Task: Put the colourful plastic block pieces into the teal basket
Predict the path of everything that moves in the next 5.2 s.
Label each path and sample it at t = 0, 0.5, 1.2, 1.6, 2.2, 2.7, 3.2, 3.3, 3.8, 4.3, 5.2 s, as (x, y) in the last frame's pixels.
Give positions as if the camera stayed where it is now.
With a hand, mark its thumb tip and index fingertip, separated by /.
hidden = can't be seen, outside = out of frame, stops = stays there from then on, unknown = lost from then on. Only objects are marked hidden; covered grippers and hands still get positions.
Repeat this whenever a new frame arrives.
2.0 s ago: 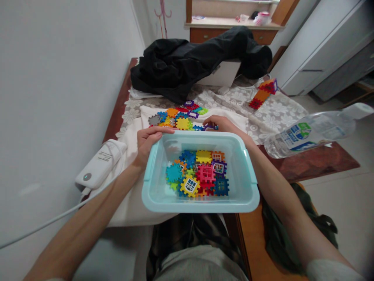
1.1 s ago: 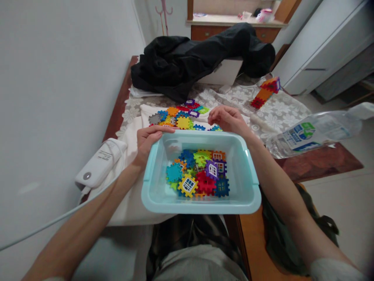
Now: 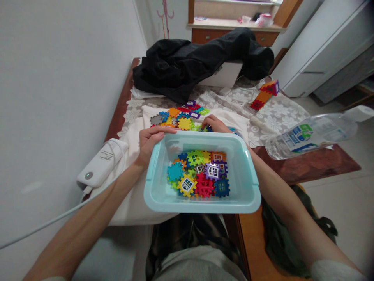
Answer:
lime and blue block pieces: (205, 127) (208, 114) (173, 186) stops
stack of purple, red and blue pieces: (192, 105) (192, 105) (192, 105) (192, 107) (198, 108) (203, 119) (207, 120) (205, 116) (203, 123) (202, 121) (207, 157)
right hand: (204, 137)/(201, 130) (213, 115)/(211, 111) (196, 113)/(191, 102) (193, 113)/(192, 108) (199, 114)/(200, 108) (203, 127)/(205, 123) (216, 122)/(212, 118) (211, 119)/(210, 117) (201, 129)/(203, 124) (203, 125)/(205, 121) (202, 127)/(198, 118)

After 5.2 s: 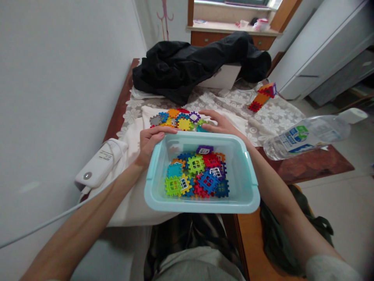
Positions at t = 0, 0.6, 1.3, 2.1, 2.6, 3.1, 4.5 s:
lime and turquoise block pieces: (202, 126) (205, 126) (205, 127) (207, 161) stops
right hand: (202, 127)/(197, 119) (201, 126)/(199, 126) (202, 128)/(199, 126) (206, 118)/(205, 120) unknown

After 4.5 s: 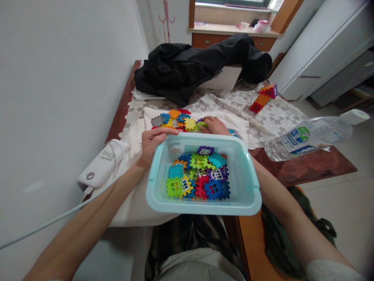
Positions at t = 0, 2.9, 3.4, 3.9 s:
bunch of purple, lime and yellow pieces: (198, 124) (192, 169) stops
yellow and blue block pieces: hidden hidden (198, 129) (206, 122)

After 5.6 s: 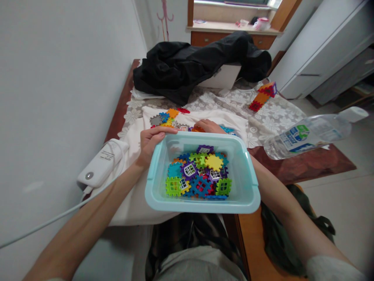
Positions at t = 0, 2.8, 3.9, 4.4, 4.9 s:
purple and orange block pieces: hidden (196, 128) (221, 139) (203, 171) (203, 171)

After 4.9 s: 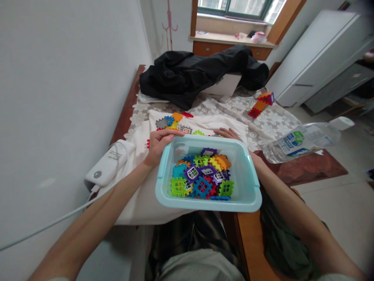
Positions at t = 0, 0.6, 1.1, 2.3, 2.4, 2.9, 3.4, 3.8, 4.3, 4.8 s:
blue and grey block pieces: hidden hidden (217, 133) (220, 132) (221, 132) (223, 131) (224, 132) stops

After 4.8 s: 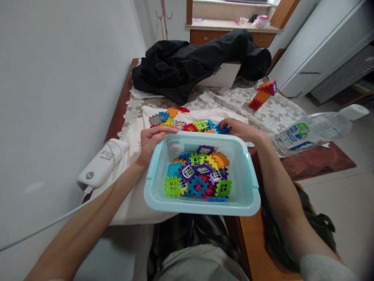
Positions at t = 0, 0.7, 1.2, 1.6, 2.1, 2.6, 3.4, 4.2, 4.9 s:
blue and grey block pieces: (223, 129) (225, 128) (225, 127) (225, 126) (237, 103) (177, 162) stops
stack of lime and blue pieces: (202, 126) (202, 126) (202, 126) (202, 126) (202, 126) (202, 126) (206, 127) (210, 124) (224, 111)
right hand: (223, 136)/(219, 129) (224, 136)/(221, 128) (225, 133)/(226, 129) (224, 132)/(223, 129) (242, 115)/(238, 111) (206, 131)/(202, 125) (209, 132)/(206, 127) (214, 123)/(211, 122) (226, 116)/(225, 113)

